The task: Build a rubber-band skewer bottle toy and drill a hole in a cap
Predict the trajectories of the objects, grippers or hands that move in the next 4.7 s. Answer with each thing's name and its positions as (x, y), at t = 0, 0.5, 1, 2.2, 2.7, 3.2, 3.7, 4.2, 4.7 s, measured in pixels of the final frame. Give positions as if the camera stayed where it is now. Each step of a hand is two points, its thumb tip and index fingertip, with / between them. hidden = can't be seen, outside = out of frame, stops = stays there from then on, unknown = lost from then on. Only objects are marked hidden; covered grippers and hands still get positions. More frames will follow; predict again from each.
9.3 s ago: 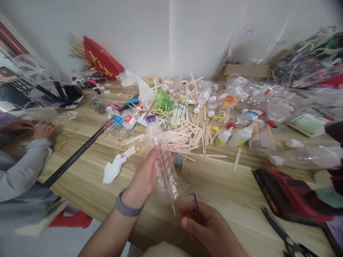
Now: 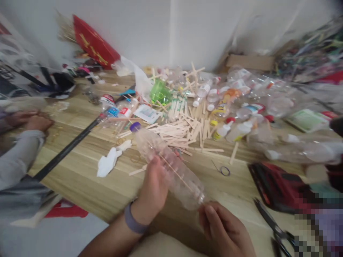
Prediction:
clear plastic bottle with purple cap: (168, 167) (168, 166) (166, 164) (173, 172) (171, 170) (167, 165) (171, 167) (179, 170) (178, 172)
thin wooden skewer: (181, 179) (183, 183) (185, 185) (194, 206) (189, 194) (189, 196) (184, 191) (185, 196) (185, 198)
left hand: (156, 154)/(170, 153) (157, 147)/(169, 151) (156, 146)/(168, 150) (157, 148)/(176, 154) (156, 149)/(174, 154) (153, 146)/(170, 153) (166, 150)/(175, 157) (178, 155)/(182, 162) (178, 158)/(181, 163)
right hand: (205, 206)/(202, 226) (206, 211)/(206, 226) (199, 208)/(198, 204) outside/(208, 217) (217, 255)/(217, 240) (206, 206)/(195, 220) (195, 213)/(193, 222) (193, 225)/(191, 229) (196, 233)/(193, 233)

